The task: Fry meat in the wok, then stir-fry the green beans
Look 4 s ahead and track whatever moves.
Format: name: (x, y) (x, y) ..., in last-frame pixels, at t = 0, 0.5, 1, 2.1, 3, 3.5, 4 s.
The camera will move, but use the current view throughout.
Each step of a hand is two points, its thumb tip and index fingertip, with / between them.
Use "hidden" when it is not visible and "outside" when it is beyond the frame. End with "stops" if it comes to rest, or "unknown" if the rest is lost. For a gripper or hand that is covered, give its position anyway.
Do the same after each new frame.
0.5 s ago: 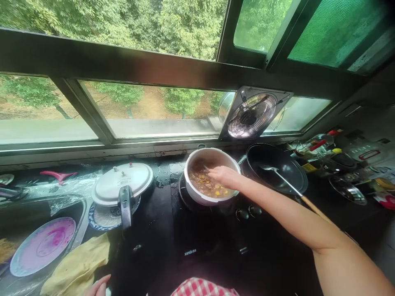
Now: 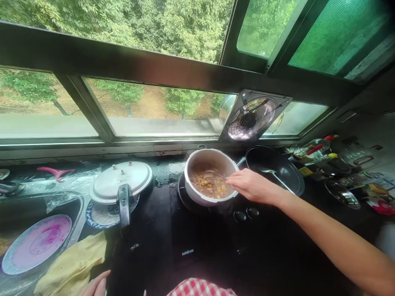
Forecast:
metal soup ladle: (213, 173) (221, 177) (228, 192) (110, 220) stops
pressure cooker lid with black handle: (122, 182) (122, 182) (122, 184) (122, 193) (241, 187) (234, 184) (236, 188)

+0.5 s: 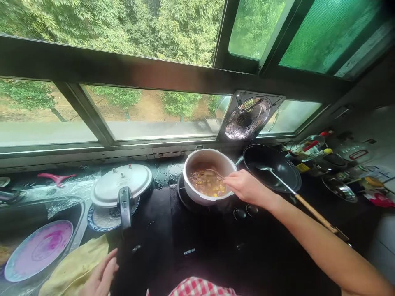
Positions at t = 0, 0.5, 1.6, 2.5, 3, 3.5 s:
metal soup ladle: (218, 175) (225, 189) (112, 223) stops
pressure cooker lid with black handle: (122, 185) (122, 186) (123, 193) (237, 184) (230, 182) (232, 185)
right hand: (227, 186)/(225, 189) (243, 221)/(233, 211) (144, 254)/(148, 236) (269, 236)/(260, 241) (253, 212)/(241, 207) (250, 216)/(248, 218)

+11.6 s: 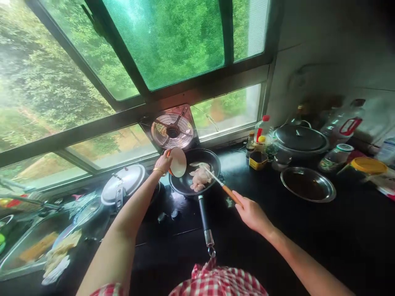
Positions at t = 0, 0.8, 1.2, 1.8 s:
metal spatula with wooden handle: (223, 186) (227, 184) (206, 178) (230, 189)
shallow white bowl: (178, 162) (159, 241) (199, 255) (249, 219)
raw meat slices: (200, 177) (197, 180) (192, 181) (189, 185)
left hand: (171, 157)/(170, 150) (148, 251)/(139, 244) (184, 259)/(179, 249) (240, 225)/(234, 217)
right hand: (238, 204)/(233, 191) (246, 193)/(235, 185) (219, 187)/(213, 180) (249, 194)/(239, 187)

